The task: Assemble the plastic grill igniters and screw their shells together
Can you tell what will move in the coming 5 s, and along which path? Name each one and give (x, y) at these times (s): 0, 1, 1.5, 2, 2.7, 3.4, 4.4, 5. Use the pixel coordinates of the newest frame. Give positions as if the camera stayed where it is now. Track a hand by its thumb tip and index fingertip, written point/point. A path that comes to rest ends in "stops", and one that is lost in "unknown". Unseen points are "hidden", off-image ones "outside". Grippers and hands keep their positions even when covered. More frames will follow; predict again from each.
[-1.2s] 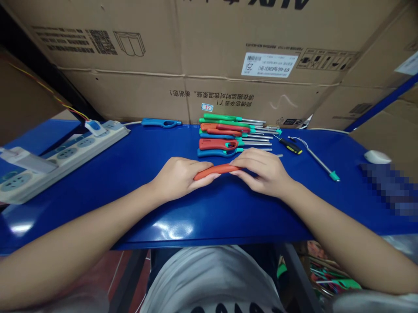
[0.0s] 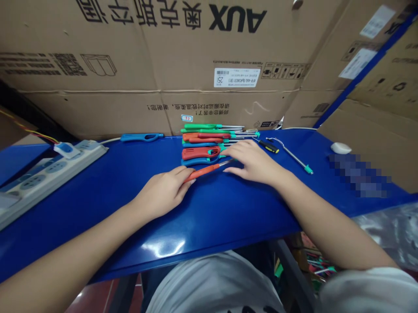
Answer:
orange grill igniter: (206, 170) (204, 176) (203, 178) (204, 182) (214, 183) (219, 183) (218, 183) (216, 184)
black and yellow screwdriver: (268, 147) (268, 147) (268, 147) (268, 147) (268, 147) hidden (279, 133) (260, 131)
left hand: (193, 180)/(195, 178) (196, 185)/(198, 182) (204, 189)/(195, 195) (197, 190)/(198, 191) (203, 193)/(206, 179) (198, 191)/(200, 183) (197, 191)/(204, 181) (196, 191)/(198, 177)
right hand: (224, 171)/(220, 159) (221, 175)/(216, 170) (224, 175)/(216, 176) (220, 179)/(217, 179) (224, 188)/(234, 183) (251, 146)/(253, 148) (270, 139)/(273, 136) (251, 124)/(255, 131)

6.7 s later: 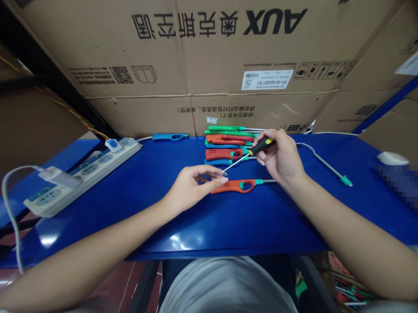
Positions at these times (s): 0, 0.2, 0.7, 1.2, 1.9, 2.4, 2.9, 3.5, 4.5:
orange grill igniter: (239, 186) (239, 186) (239, 186) (239, 186) (239, 186) (239, 186) (240, 189) (242, 197) (243, 197)
black and yellow screwdriver: (260, 146) (260, 148) (261, 148) (262, 150) (250, 151) (245, 162) (257, 147) (245, 161) (237, 162)
left hand: (228, 180)/(226, 176) (229, 180)/(227, 179) (229, 184)/(228, 182) (229, 187)/(229, 186) (233, 197)/(231, 198) (235, 205)/(234, 204) (220, 197)/(227, 187) (237, 211)/(239, 196) (236, 210)/(237, 198)
right hand: (265, 132)/(262, 140) (265, 133)/(261, 142) (266, 134)/(263, 142) (262, 134)/(264, 144) (244, 165)/(243, 127) (234, 180)/(233, 144) (241, 161)/(253, 125) (234, 175)/(236, 141) (233, 177)/(224, 144)

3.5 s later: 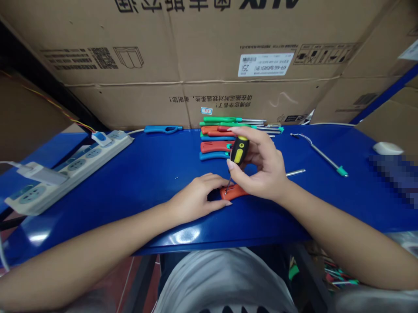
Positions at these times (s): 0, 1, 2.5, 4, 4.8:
orange grill igniter: (238, 190) (239, 191) (241, 190) (240, 192) (248, 190)
black and yellow screwdriver: (238, 152) (229, 154) (229, 158) (243, 169) (241, 158)
right hand: (229, 168)/(231, 131) (228, 170)/(217, 135) (230, 168)/(216, 141) (226, 182)/(218, 158) (226, 172)/(223, 146)

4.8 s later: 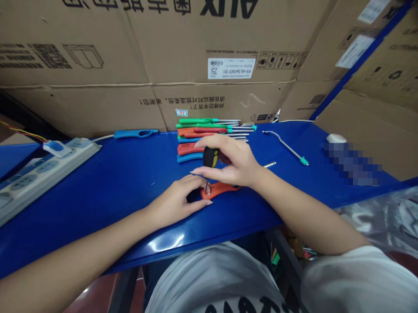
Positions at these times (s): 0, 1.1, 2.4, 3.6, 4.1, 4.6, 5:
black and yellow screwdriver: (210, 158) (197, 164) (213, 165) (207, 163) (204, 169) (200, 167) (201, 163)
right hand: (197, 173)/(192, 148) (198, 168)/(179, 151) (197, 175)/(191, 158) (196, 174)/(187, 158) (200, 175)/(187, 159) (203, 169)/(180, 158) (202, 168)/(184, 154)

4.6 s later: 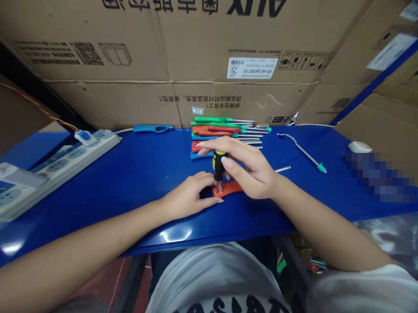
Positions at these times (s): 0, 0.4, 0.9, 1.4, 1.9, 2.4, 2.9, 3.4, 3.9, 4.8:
orange grill igniter: (233, 187) (234, 186) (233, 187) (233, 187) (226, 190) (224, 192) (229, 189) (229, 183) (224, 183) (224, 115)
black and yellow screwdriver: (219, 163) (221, 160) (219, 163) (219, 164) (219, 168) (224, 165) (217, 172) hidden (322, 115) (298, 134)
left hand: (223, 201)/(222, 192) (223, 201)/(222, 192) (223, 200)/(221, 193) (223, 198)/(220, 195) (222, 197)/(220, 194) (223, 198)/(222, 193) (222, 197)/(222, 193) (205, 198)/(215, 179) (204, 189)/(215, 177) (205, 121)/(210, 116)
right hand: (223, 166)/(201, 153) (222, 164)/(205, 150) (222, 166)/(201, 148) (224, 163)/(199, 154) (213, 174)/(202, 163) (213, 168)/(205, 156) (214, 177)/(199, 169) (278, 107)/(272, 92) (305, 118)/(300, 119) (278, 153)/(277, 145)

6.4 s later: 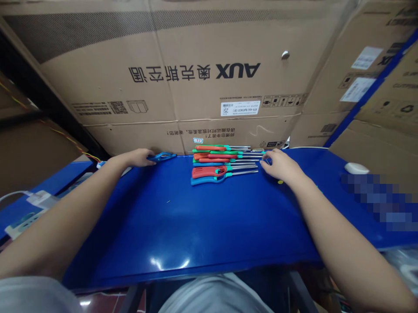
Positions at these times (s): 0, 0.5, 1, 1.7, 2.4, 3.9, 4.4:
blue igniter shell half: (161, 157) (215, 186) (217, 202) (216, 197) (226, 212) (224, 205) (221, 203)
blue igniter shell half: hidden (217, 190) (221, 207) (219, 204) (221, 196) (219, 190) (219, 190)
metal nozzle tube with wires and teal collar: (296, 177) (296, 177) (296, 177) (296, 177) (296, 177) (309, 182) (295, 151)
left hand: (158, 162)/(155, 163) (203, 197)/(205, 195) (214, 210)/(217, 195) (214, 209)/(215, 190) (212, 205)/(214, 188) (214, 212)/(218, 204) (211, 210)/(212, 204)
right hand: (262, 161)/(262, 161) (232, 188)/(227, 181) (238, 210)/(238, 204) (234, 191)/(239, 192) (240, 210)/(258, 203) (292, 173)/(295, 171) (292, 154)/(292, 151)

